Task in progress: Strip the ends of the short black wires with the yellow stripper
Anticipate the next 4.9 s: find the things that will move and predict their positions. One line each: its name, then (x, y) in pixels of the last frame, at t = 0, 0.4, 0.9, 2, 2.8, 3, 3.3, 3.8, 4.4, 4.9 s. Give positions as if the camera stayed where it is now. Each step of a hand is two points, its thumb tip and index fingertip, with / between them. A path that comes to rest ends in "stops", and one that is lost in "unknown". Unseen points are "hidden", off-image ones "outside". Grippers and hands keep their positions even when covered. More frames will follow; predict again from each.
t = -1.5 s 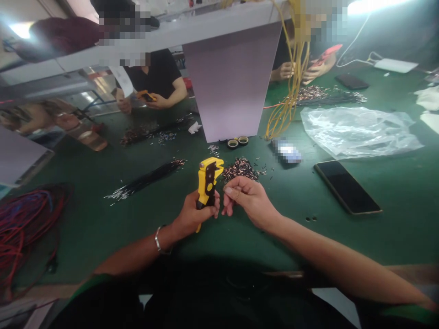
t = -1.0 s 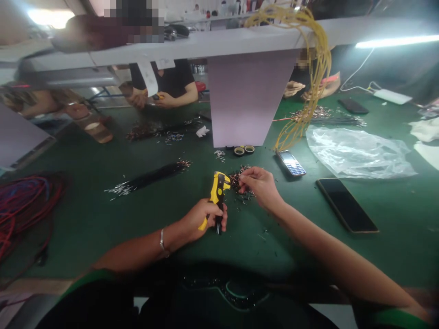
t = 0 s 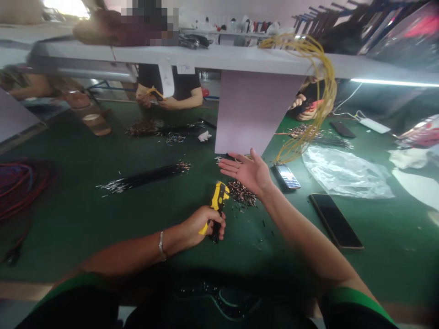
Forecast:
yellow wire stripper: (217, 205) (218, 203) (219, 202) (301, 255) (339, 248) (299, 253) (242, 249) (223, 266) (216, 251) (215, 247)
left hand: (220, 222)/(225, 221) (221, 222)/(226, 219) (221, 220)/(226, 217) (267, 257)/(293, 251) (299, 260)/(317, 255) (268, 270)/(285, 260) (222, 287)/(237, 267) (201, 302)/(215, 278) (206, 291)/(208, 266) (205, 285)/(206, 263)
right hand: (251, 147)/(232, 155) (259, 147)/(226, 154) (260, 147)/(228, 150) (313, 168)/(288, 160) (339, 184)/(317, 179) (318, 183)/(310, 198) (246, 194)/(254, 207) (198, 189)/(197, 191) (154, 183)/(148, 176) (155, 182)/(158, 184)

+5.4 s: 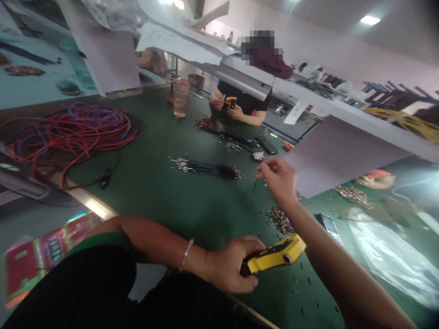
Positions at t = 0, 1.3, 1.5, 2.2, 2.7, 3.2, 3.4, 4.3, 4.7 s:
yellow wire stripper: (272, 257) (283, 218) (288, 217) (290, 217) (290, 215) (288, 215) (286, 212) (283, 206) (283, 206)
short black wire: (259, 174) (337, 266) (335, 258) (328, 247) (326, 248) (328, 248) (327, 248) (333, 262) (333, 261)
left hand: (255, 285)/(262, 268) (283, 248)/(288, 236) (284, 244)/(292, 236) (287, 244)/(295, 235) (290, 241)/(294, 230) (286, 241)/(293, 231) (283, 237)/(292, 228) (281, 235)/(288, 221) (280, 235)/(289, 221)
right hand: (262, 165)/(262, 166) (346, 276)/(336, 271) (343, 266)/(332, 261) (336, 253)/(325, 252) (334, 255)/(320, 250) (336, 257)/(322, 249) (336, 256)/(323, 251) (343, 270)/(332, 272) (344, 269)/(333, 274)

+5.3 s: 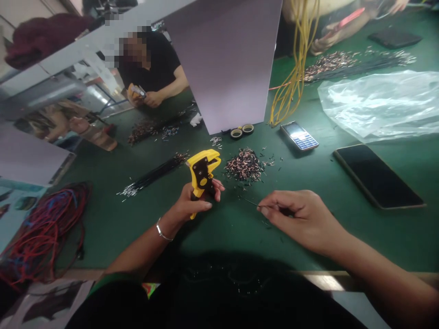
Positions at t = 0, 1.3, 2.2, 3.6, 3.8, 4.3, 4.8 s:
yellow wire stripper: (202, 179) (206, 182) (206, 180) (205, 193) (206, 193) (207, 194) (210, 198)
short black wire: (257, 206) (255, 206) (268, 192) (265, 187) (266, 187) (266, 187) (262, 185)
left hand: (212, 208)/(219, 187) (221, 200)/(214, 200) (214, 208)/(219, 191) (205, 227)/(220, 214) (207, 225)/(220, 214) (212, 226)/(218, 217) (217, 226)/(221, 218)
right hand: (266, 207)/(264, 219) (261, 209)/(261, 219) (270, 193)/(270, 200) (272, 191)/(269, 191) (270, 192)/(268, 192) (270, 191)/(269, 192) (267, 190)/(264, 191)

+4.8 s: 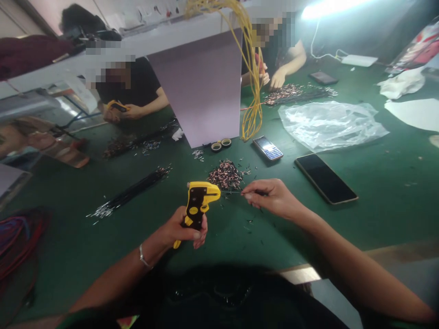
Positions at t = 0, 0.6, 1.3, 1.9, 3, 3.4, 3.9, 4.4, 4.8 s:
yellow wire stripper: (194, 209) (202, 210) (189, 199) (181, 191) (185, 190) (182, 189) (190, 196) (195, 201) (197, 206)
short black wire: (241, 193) (247, 192) (246, 189) (244, 191) (234, 210) (237, 195) (241, 192) (241, 193) (240, 199)
left hand: (201, 237)/(205, 229) (200, 241)/(207, 229) (188, 231)/(202, 215) (186, 223)/(199, 202) (190, 220)/(201, 203) (188, 216)/(199, 199) (191, 225)/(205, 205) (196, 230)/(210, 210) (196, 238)/(211, 219)
right hand: (244, 197)/(242, 198) (246, 195)/(243, 198) (247, 193)/(246, 195) (246, 195)/(248, 199) (236, 211)/(238, 216) (240, 198)/(242, 203) (242, 193)/(245, 200) (242, 194)/(246, 200) (238, 201)/(243, 205)

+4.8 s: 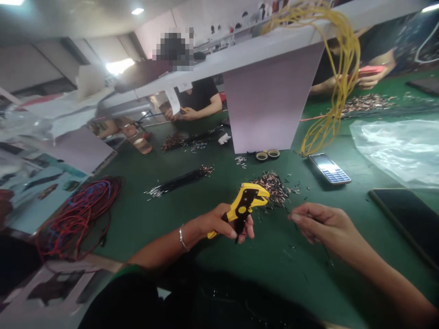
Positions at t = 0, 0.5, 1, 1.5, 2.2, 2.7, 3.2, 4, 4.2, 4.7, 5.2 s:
yellow wire stripper: (241, 209) (245, 214) (244, 214) (240, 208) (241, 211) (242, 212) (241, 212) (241, 211) (240, 210) (236, 199) (239, 204)
short black wire: (289, 216) (289, 215) (286, 213) (290, 210) (293, 213) (289, 216) (287, 215) (290, 215) (289, 214) (291, 212) (279, 220)
left hand: (237, 240)/(253, 227) (237, 245)/(253, 232) (235, 244)/(254, 232) (229, 237)/(252, 229) (230, 240)/(253, 230) (234, 242)/(254, 231) (235, 241)/(254, 233) (235, 240)/(252, 228) (235, 239)/(251, 229) (233, 229)/(249, 217) (238, 233)/(252, 218)
right hand: (289, 218)/(291, 223) (287, 216)/(290, 221) (287, 217)/(287, 217) (293, 214)/(290, 213) (293, 216)/(293, 222) (291, 220)/(290, 225) (289, 218)/(289, 223) (289, 218)/(291, 224) (288, 218)/(291, 224) (289, 215)/(294, 221) (277, 222)/(282, 231)

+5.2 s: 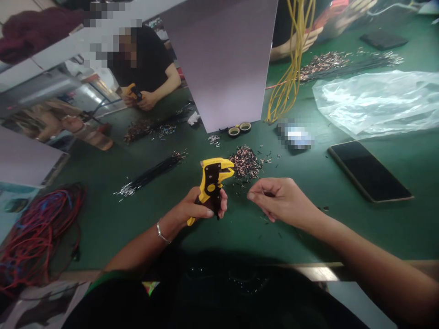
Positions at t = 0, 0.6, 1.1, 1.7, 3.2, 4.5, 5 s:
short black wire: (250, 194) (247, 194) (244, 196) (243, 196) (254, 181) (252, 185) (253, 185)
left hand: (213, 216)/(225, 198) (216, 216)/(225, 197) (218, 213)/(223, 200) (220, 211)/(220, 203) (214, 217)/(224, 200) (215, 223)/(222, 213) (217, 222)/(222, 213)
right hand: (247, 196)/(253, 203) (247, 195)/(251, 204) (243, 199)/(248, 207) (243, 199)/(248, 207) (254, 185)/(258, 189) (253, 188)/(256, 192) (252, 188)/(255, 191)

